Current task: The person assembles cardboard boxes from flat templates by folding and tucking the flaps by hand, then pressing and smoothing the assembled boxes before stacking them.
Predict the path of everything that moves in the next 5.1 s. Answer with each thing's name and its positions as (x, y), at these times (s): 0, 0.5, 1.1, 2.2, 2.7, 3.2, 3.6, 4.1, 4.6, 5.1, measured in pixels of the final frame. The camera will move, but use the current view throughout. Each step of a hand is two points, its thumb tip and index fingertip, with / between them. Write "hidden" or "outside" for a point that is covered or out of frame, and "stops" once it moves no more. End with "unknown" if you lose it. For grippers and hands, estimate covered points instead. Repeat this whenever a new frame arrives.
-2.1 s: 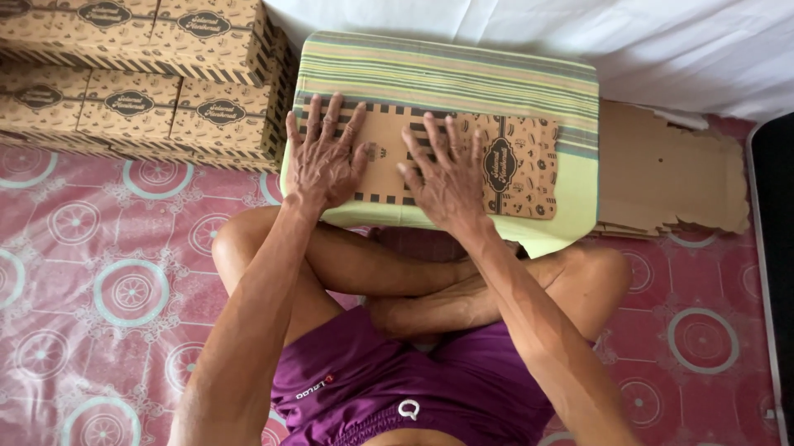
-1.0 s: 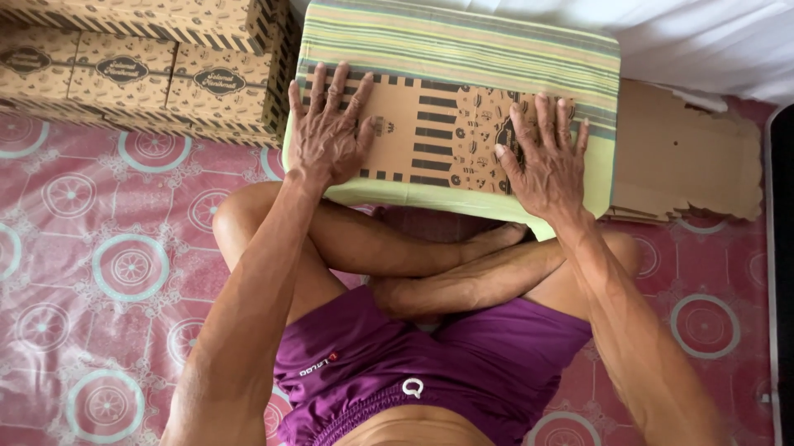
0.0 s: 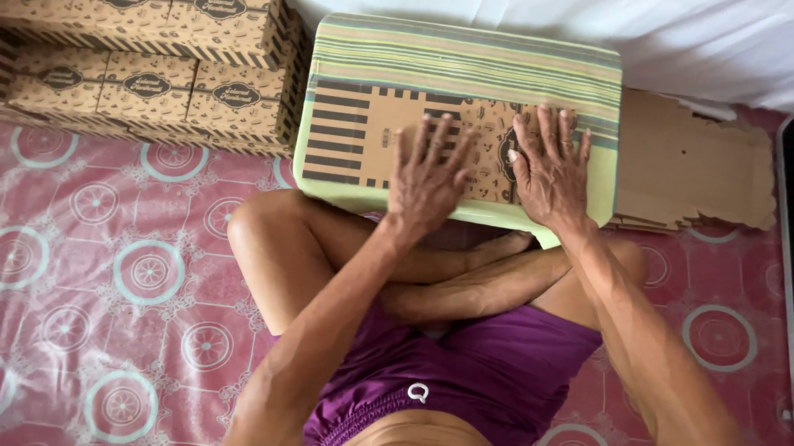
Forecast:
left hand: (467, 169)/(471, 130) (363, 144)/(344, 111) (509, 166)/(510, 126) (341, 109)/(312, 82) (360, 109)/(309, 84) stops
right hand: (514, 152)/(518, 116) (514, 154)/(516, 117) (518, 155)/(517, 118) (514, 155)/(517, 118) (396, 150)/(409, 104) (504, 147)/(534, 106) (523, 148)/(556, 108) (516, 155)/(537, 109) (361, 217)/(373, 164) (483, 222)/(502, 176)

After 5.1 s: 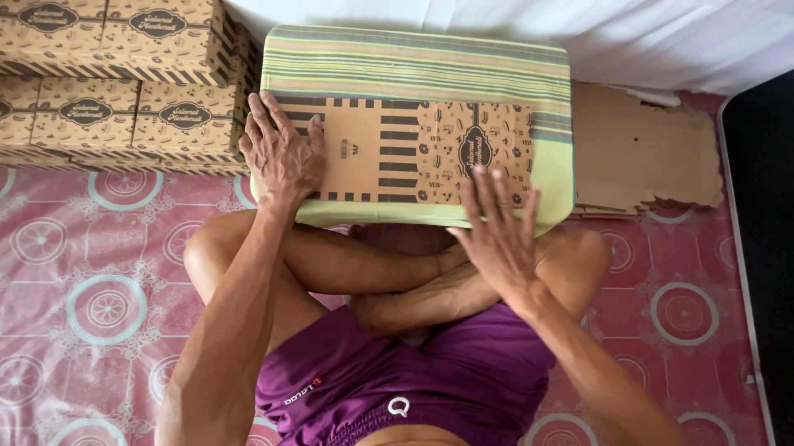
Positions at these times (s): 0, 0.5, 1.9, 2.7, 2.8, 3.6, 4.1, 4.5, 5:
left hand: (315, 119)/(263, 96) (313, 121)/(261, 98) (411, 163)/(405, 124) (397, 140)/(394, 105) (394, 139)/(394, 105) (388, 137)/(391, 105) (390, 137)/(387, 101) (391, 136)/(388, 100) (337, 139)/(328, 98)
right hand: (453, 223)/(466, 177) (508, 236)/(523, 189) (432, 155)/(440, 109) (436, 133)/(455, 95) (437, 133)/(454, 97) (438, 121)/(458, 91) (424, 142)/(439, 101) (426, 146)/(440, 102) (443, 154)/(454, 111)

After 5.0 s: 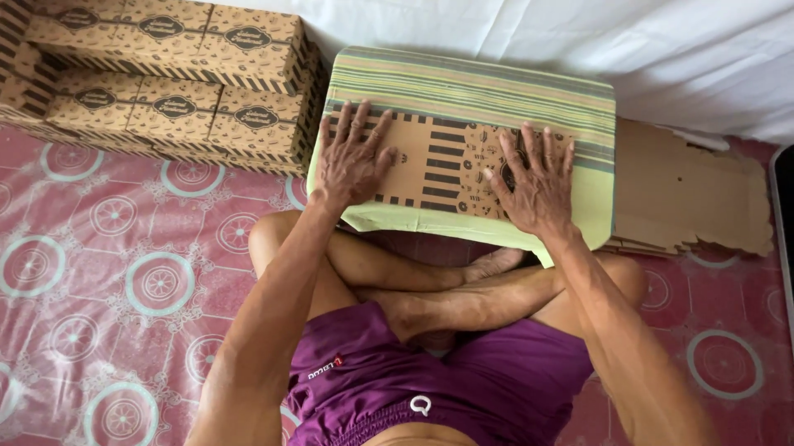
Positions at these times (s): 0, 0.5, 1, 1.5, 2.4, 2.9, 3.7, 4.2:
left hand: (392, 150)/(388, 113) (395, 148)/(390, 112) (398, 143)/(394, 109) (453, 155)/(449, 115) (463, 232)/(445, 176) (464, 170)/(463, 137) (460, 136)/(453, 96) (436, 156)/(439, 118)
right hand: (489, 173)/(503, 136) (489, 172)/(504, 136) (485, 169)/(498, 132) (473, 169)/(487, 125) (474, 165)/(484, 126) (476, 163)/(486, 124) (472, 187)/(486, 148) (498, 164)/(516, 127)

